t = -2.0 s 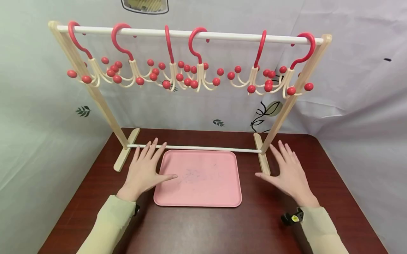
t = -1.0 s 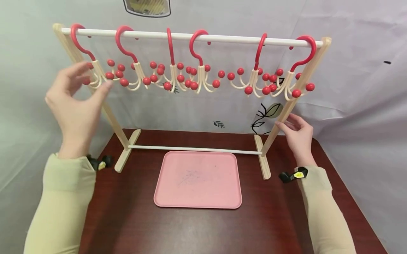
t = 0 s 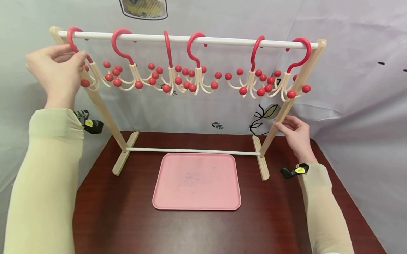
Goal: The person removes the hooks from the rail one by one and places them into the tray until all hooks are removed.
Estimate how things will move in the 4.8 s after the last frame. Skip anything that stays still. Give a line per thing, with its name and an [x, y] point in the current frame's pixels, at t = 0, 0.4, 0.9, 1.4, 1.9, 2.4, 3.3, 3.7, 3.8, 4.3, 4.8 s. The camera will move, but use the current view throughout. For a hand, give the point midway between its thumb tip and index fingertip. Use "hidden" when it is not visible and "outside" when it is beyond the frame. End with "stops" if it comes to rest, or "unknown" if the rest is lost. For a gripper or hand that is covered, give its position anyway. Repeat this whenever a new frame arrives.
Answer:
red and cream multi-prong hook: [93, 66] [92, 65] [83, 52] [77, 50] [92, 91] [125, 131] [193, 161] [213, 163] [217, 163] [223, 162] [222, 163]
left hand: [70, 45] [68, 44] [58, 32] [42, 26] [62, 76] [105, 122] [184, 155] [205, 157] [209, 157] [217, 156] [211, 147]

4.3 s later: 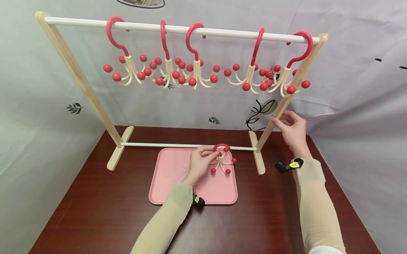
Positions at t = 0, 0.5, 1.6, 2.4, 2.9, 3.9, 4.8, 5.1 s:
red and cream multi-prong hook: [128, 60] [128, 60] [128, 60] [128, 60] [129, 60] [105, 44] [116, 89] [128, 108]
left hand: [215, 152] [208, 142] [123, 73] [106, 37] [106, 31] [68, 9] [89, 65] [108, 90]

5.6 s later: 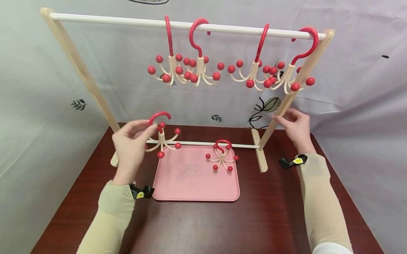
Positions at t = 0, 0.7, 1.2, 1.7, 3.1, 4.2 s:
red and cream multi-prong hook: [162, 135] [186, 155] [191, 156] stops
left hand: [149, 123] [177, 147] [182, 146] [180, 145] [151, 116] [154, 50]

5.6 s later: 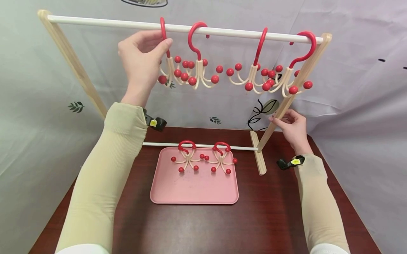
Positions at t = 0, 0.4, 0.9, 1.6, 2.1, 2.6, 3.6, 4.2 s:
red and cream multi-prong hook: [170, 61] [167, 58] [155, 54] [137, 70] [146, 107] [155, 138] [166, 158] [170, 159]
left hand: [163, 31] [159, 28] [142, 22] [114, 40] [127, 86] [139, 124] [153, 147] [156, 148]

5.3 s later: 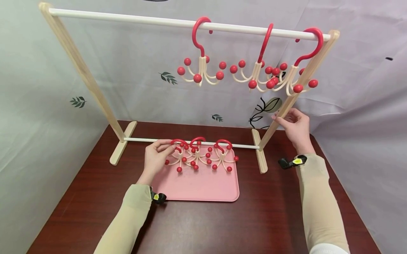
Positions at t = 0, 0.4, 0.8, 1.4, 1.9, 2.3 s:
left hand: [170, 145] [164, 143] [161, 142] [149, 113] [182, 44] unknown

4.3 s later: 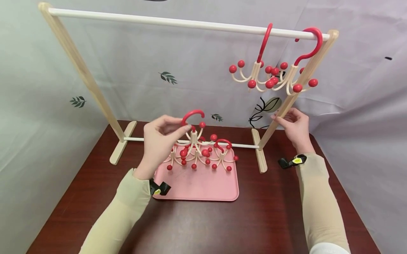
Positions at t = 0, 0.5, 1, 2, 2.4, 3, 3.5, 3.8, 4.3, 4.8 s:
red and cream multi-prong hook: [194, 135] [200, 155] [208, 170] [215, 179] stops
left hand: [183, 124] [192, 149] [199, 163] [212, 172] [213, 172] [213, 172] [208, 160] [210, 134] [233, 78] [256, 49]

